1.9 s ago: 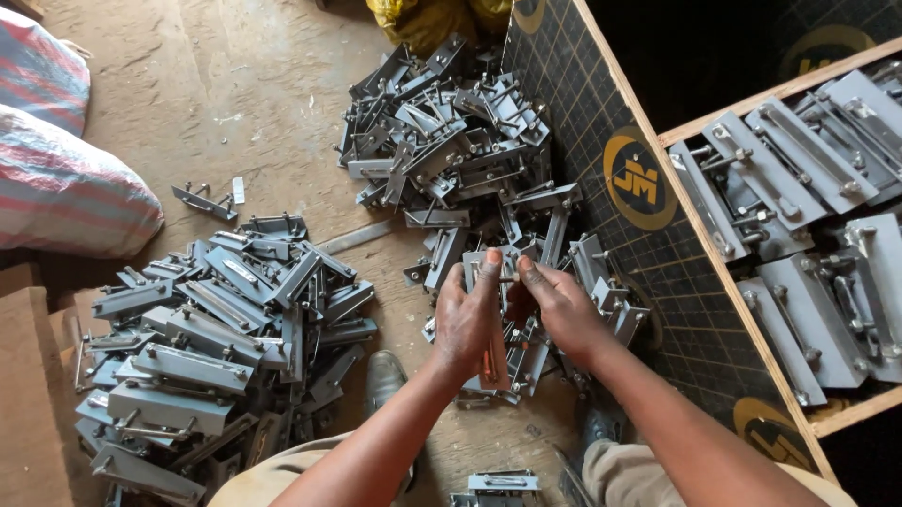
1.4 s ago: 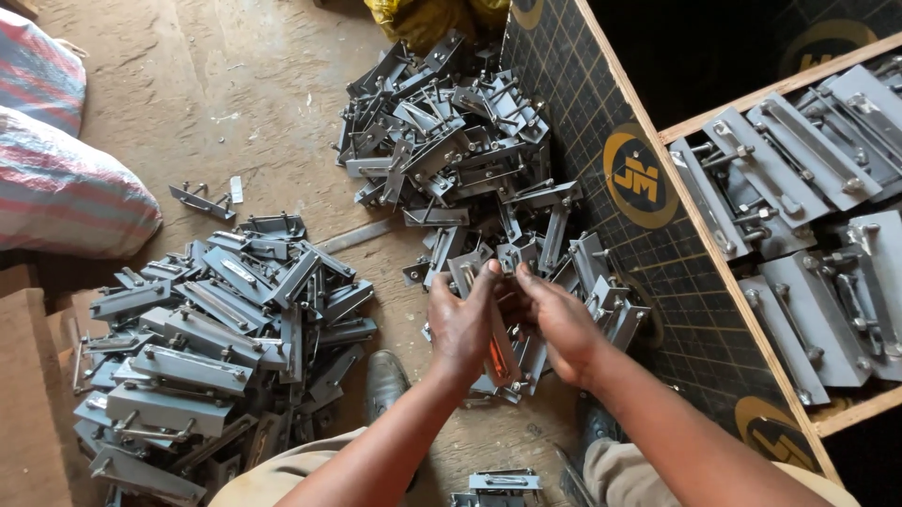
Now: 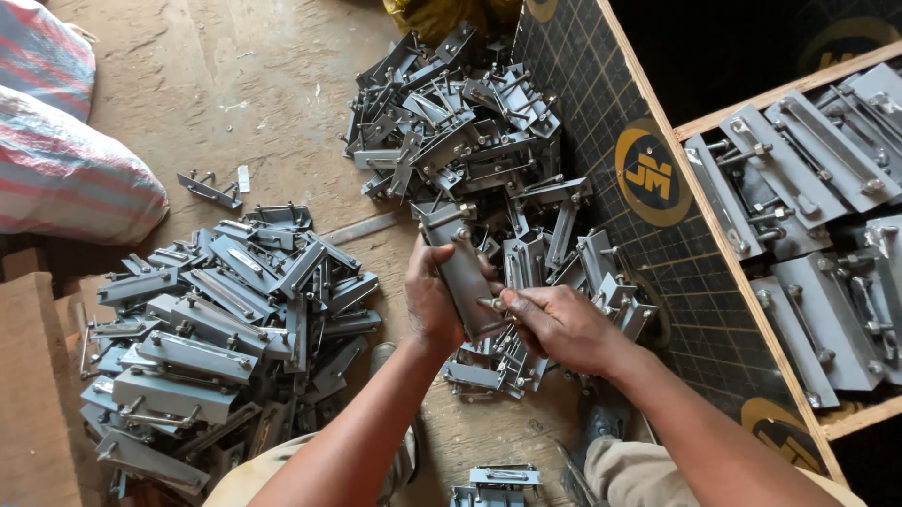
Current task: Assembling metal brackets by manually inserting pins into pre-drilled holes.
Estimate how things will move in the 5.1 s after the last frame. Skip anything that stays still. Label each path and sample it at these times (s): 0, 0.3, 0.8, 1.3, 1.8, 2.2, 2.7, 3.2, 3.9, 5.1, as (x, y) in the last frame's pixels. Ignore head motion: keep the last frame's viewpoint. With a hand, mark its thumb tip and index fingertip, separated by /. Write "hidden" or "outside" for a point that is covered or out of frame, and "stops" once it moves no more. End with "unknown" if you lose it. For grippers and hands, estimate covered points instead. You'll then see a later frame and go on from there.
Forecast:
grey metal bracket with pins: (462, 273) (461, 271) (463, 276) (456, 272) (462, 275) (461, 275) (467, 278) (510, 296) (498, 292) (357, 259)
left hand: (448, 246)/(451, 228) (448, 247)/(459, 228) (451, 252)/(457, 230) (442, 248)/(448, 231) (447, 249)/(457, 231) (447, 248)/(458, 231) (454, 253)/(464, 233) (507, 284)/(520, 272) (486, 276)/(488, 262) (385, 237)/(396, 237)
right hand: (508, 296)/(521, 345) (512, 303)/(520, 330) (509, 306)/(528, 346) (505, 316)/(514, 331) (503, 308)/(532, 344) (502, 317)/(536, 344) (500, 319)/(524, 343) (548, 247)/(542, 276) (517, 259)/(489, 266) (377, 249)/(379, 232)

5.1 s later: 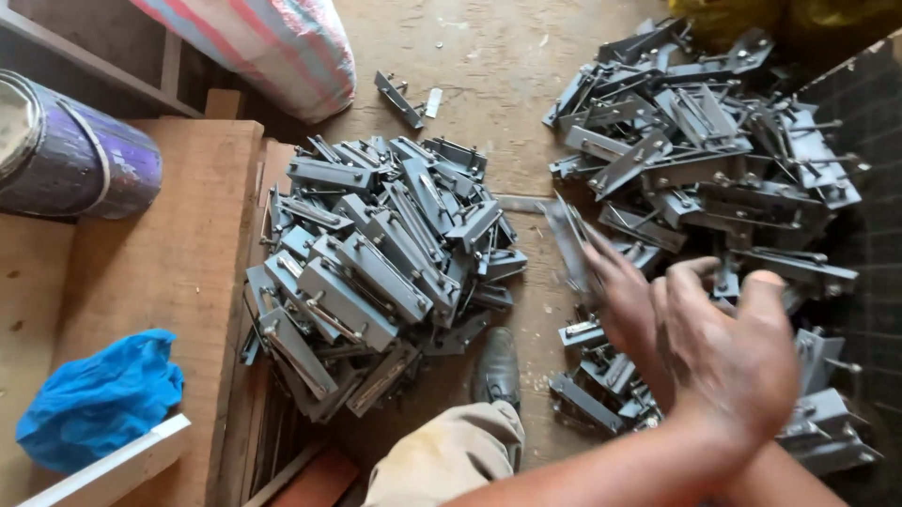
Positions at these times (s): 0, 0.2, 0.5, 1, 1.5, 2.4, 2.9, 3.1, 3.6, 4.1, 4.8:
grey metal bracket with pins: (571, 248) (514, 144) (449, 176) stops
grey metal bracket with pins: hidden hidden hidden hidden (718, 395) (735, 436) outside outside (856, 374) (785, 330) (842, 355)
left hand: (759, 276)/(718, 268) (740, 274)/(714, 262) (716, 253)/(697, 255) (658, 232)/(650, 243) (687, 230)/(682, 239) (793, 259)/(784, 269) outside outside outside/(888, 336) (827, 332)/(804, 302) (840, 374)/(849, 307)
right hand: (596, 247)/(595, 228) (522, 173)/(531, 155) (454, 192)/(452, 182) (497, 245)/(497, 240) (701, 378)/(741, 400) (764, 423)/(745, 424) outside outside outside outside outside

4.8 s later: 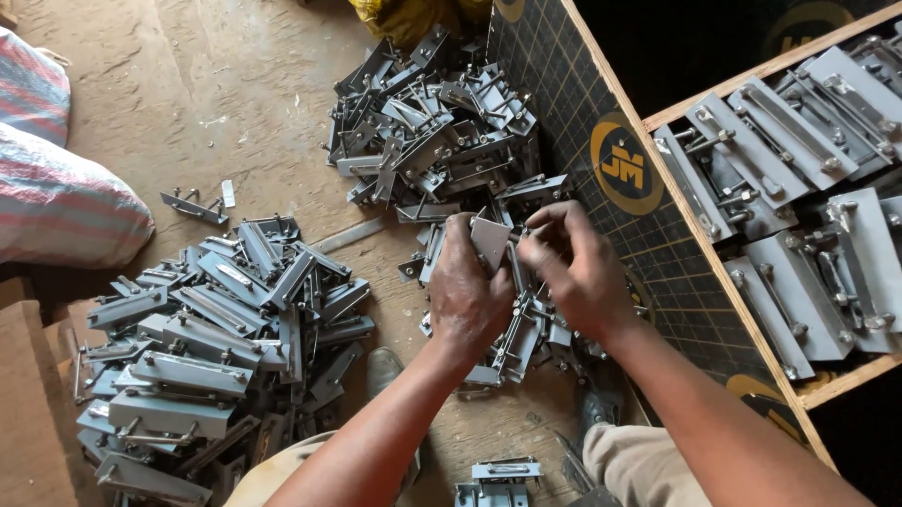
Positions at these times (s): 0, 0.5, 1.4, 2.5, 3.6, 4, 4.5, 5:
grey metal bracket with pins: (488, 256) (494, 259) (498, 274) (496, 272) (506, 286) (509, 282) (500, 269) (497, 272)
left hand: (508, 267)/(480, 220) (506, 269)/(484, 223) (514, 247)/(511, 244) (517, 244)/(512, 236) (468, 230)/(504, 255) (478, 228)/(510, 254) (500, 227)/(495, 231) (508, 233)/(502, 233)
right hand: (524, 240)/(531, 232) (535, 239)/(524, 266) (538, 226)/(528, 256) (537, 234)/(524, 265) (534, 241)/(523, 284) (543, 236)/(531, 279) (547, 213)/(522, 244) (535, 224)/(531, 260)

